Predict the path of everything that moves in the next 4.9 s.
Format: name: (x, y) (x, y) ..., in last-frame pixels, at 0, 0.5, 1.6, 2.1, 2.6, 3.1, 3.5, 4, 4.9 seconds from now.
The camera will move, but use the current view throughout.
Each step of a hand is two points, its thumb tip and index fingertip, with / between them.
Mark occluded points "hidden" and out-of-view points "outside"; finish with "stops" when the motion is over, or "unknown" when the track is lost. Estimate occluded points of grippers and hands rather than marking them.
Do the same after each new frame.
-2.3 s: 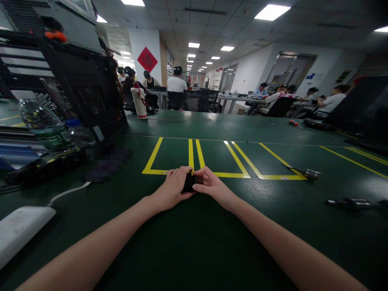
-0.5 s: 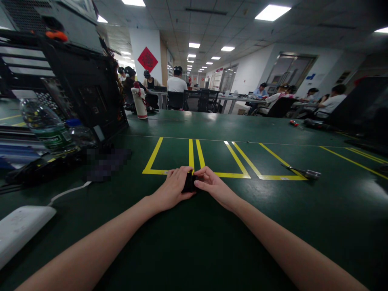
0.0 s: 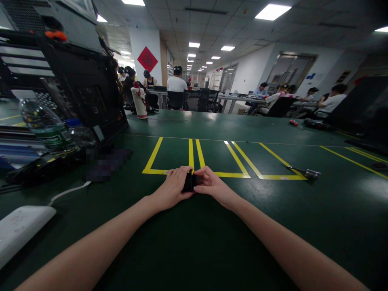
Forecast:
small black device: (190, 182) (189, 180) outside (97, 269) (116, 235) (189, 185) (189, 186) stops
right hand: (197, 190)/(198, 176) (198, 184)/(197, 170) outside/(94, 277) unknown

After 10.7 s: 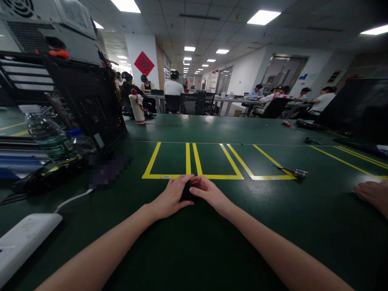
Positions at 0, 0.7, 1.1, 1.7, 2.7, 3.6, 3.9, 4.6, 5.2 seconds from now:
small black device: (187, 192) (187, 187) (187, 187) (185, 193) (186, 206) stops
left hand: (192, 204)/(196, 177) (185, 200)/(192, 175) (185, 199)/(191, 174) (190, 205)/(193, 178) (192, 217)/(193, 186) (194, 218)/(196, 192) (193, 221)/(197, 194) stops
right hand: (192, 190)/(191, 183) (190, 190)/(188, 180) (190, 190)/(186, 180) (190, 197)/(189, 186) (192, 211)/(188, 196) (194, 206)/(190, 198) (193, 212)/(192, 199) (194, 217)/(193, 202) (194, 217)/(193, 201)

